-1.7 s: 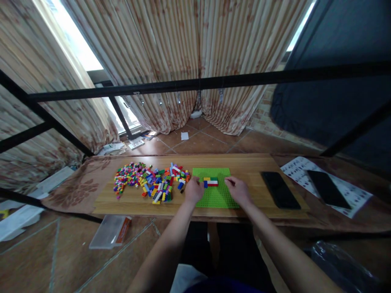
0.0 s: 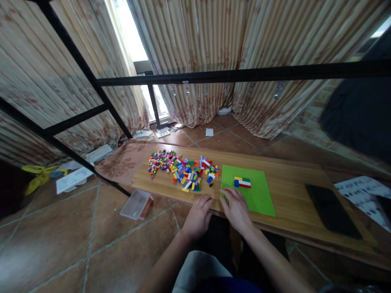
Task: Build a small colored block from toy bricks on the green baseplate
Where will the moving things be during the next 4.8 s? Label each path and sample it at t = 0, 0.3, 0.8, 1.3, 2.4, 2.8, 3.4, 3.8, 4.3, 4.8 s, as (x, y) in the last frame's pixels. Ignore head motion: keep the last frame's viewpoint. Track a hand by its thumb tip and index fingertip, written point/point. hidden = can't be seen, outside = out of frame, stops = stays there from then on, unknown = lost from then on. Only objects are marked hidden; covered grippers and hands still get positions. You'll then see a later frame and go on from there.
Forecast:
long red brick: hidden hidden hidden hidden (206, 195) (207, 193) (215, 196) (243, 190) (243, 186) (245, 186)
left hand: (210, 214)/(216, 202) (203, 212)/(209, 200) (197, 208)/(201, 195) (203, 205)/(203, 192) (203, 196)/(204, 190) (203, 195)/(205, 192) (211, 197)/(213, 195) (229, 192)/(231, 186) (235, 182)/(232, 176) (239, 182)/(232, 176)
right hand: (223, 198)/(219, 192) (209, 182)/(203, 182) (201, 177)/(200, 179) (204, 173)/(203, 174) (207, 197)/(202, 192) (208, 196)/(203, 190) (221, 198)/(217, 197) (250, 192)/(246, 192) (251, 188)/(248, 187) (253, 185)/(251, 186)

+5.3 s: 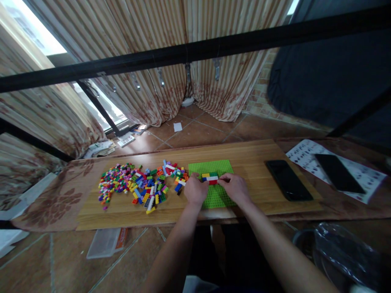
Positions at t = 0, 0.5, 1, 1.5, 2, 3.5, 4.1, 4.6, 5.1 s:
short white brick: hidden hidden hidden hidden hidden (186, 199) (189, 207) (191, 214) (182, 191)
small red brick: hidden hidden hidden hidden hidden (178, 200) (189, 233) (183, 217) (174, 195)
left hand: (206, 182)/(199, 176) (206, 183)/(198, 176) (201, 191)/(200, 180) (211, 201)/(208, 184) (196, 211)/(194, 197) (180, 204)/(183, 196) (191, 239)/(196, 233) (186, 221)/(188, 217) (176, 198)/(177, 193)
right hand: (218, 180)/(218, 181) (218, 181)/(218, 182) (229, 183)/(224, 180) (210, 196)/(209, 181) (212, 197)/(211, 181) (187, 203)/(184, 210) (189, 231)/(184, 232) (186, 211)/(186, 219) (173, 192)/(174, 197)

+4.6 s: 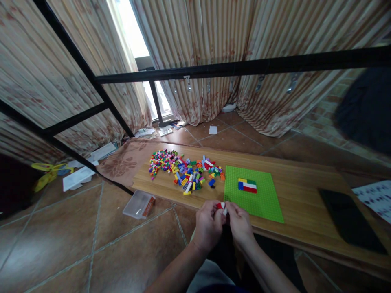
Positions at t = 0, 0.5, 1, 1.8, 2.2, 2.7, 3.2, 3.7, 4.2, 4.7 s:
short white brick: (224, 208) (218, 185) (220, 182) (217, 177) stops
small red brick: (219, 206) (212, 186) (210, 179) hidden hidden hidden hidden hidden hidden hidden
dark green brick: hidden hidden hidden hidden hidden hidden hidden (239, 198) (244, 190) (242, 191)
left hand: (221, 210)/(223, 208) (214, 189)/(215, 185) (215, 181)/(217, 179) (206, 175)/(208, 171) (199, 171)/(203, 170) (192, 165)/(195, 159) (193, 162)/(195, 161) (239, 200)/(238, 197) (234, 191)/(237, 189) (236, 190)/(238, 189)
right hand: (225, 201)/(221, 209) (214, 182)/(212, 187) (214, 176)/(212, 182) (216, 176)/(213, 173) (217, 177)/(214, 173) (221, 180)/(216, 178) (228, 190)/(223, 187) (240, 204)/(238, 195) (248, 193)/(244, 189) (247, 193)/(245, 190)

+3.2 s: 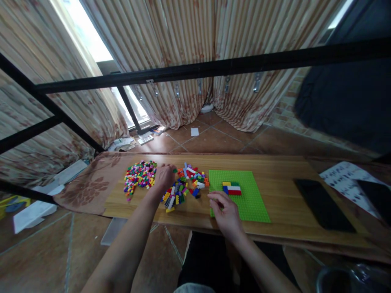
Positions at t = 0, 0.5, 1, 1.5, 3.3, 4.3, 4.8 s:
dark green brick: hidden (225, 208) (229, 196) stops
left hand: (174, 173)/(176, 171) (224, 210)/(223, 206) (220, 198)/(223, 196) (222, 196)/(223, 194) (220, 187)/(221, 193) (225, 193)/(224, 196) (212, 201)/(216, 197)
right hand: (213, 200)/(207, 198) (227, 214)/(224, 203) (233, 198)/(229, 194) (233, 198)/(230, 195) (241, 190)/(248, 182) (233, 191)/(241, 181) (239, 199)/(241, 177)

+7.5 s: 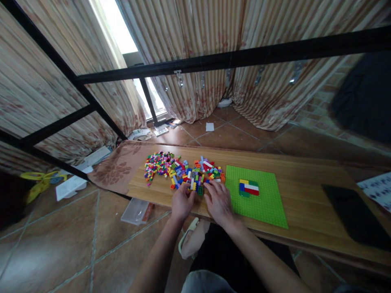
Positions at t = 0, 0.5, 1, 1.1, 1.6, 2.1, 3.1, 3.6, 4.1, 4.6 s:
long white brick: (192, 184) (195, 182) (200, 185) (206, 189) (209, 196) (208, 197) stops
gray brick: hidden hidden hidden hidden hidden hidden hidden hidden (230, 203) (259, 197)
left hand: (194, 191)/(191, 186) (192, 187)/(192, 188) (195, 190)/(197, 193) (199, 193)/(201, 195) (203, 197)/(205, 195) (193, 198)/(194, 193) (188, 184)/(186, 183) (191, 184)/(189, 184) (225, 199)/(228, 204) (239, 192)/(239, 189)
right hand: (207, 194)/(203, 183) (202, 200)/(198, 191) (209, 199)/(205, 189) (212, 198)/(208, 188) (214, 197)/(212, 196) (216, 196)/(213, 192) (212, 199)/(207, 199) (219, 202)/(213, 201) (235, 210)/(232, 199) (262, 201)/(259, 198)

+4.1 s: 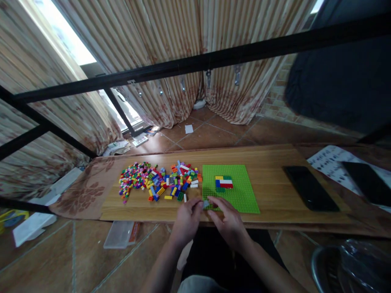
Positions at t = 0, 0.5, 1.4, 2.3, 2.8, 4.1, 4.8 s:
gray brick: (206, 204) (232, 191) (228, 190) (228, 188) (232, 190) stops
left hand: (199, 202)/(204, 206) (214, 191)/(214, 187) (224, 187)/(214, 183) (225, 187)/(215, 183) (217, 191)/(215, 184) (206, 203)/(208, 199) (187, 209)/(186, 203)
right hand: (210, 210)/(206, 200) (234, 195)/(232, 192) (231, 189)/(231, 189) (230, 188)/(231, 190) (253, 180)/(246, 179) (217, 165)/(220, 158) (247, 200)/(250, 188)

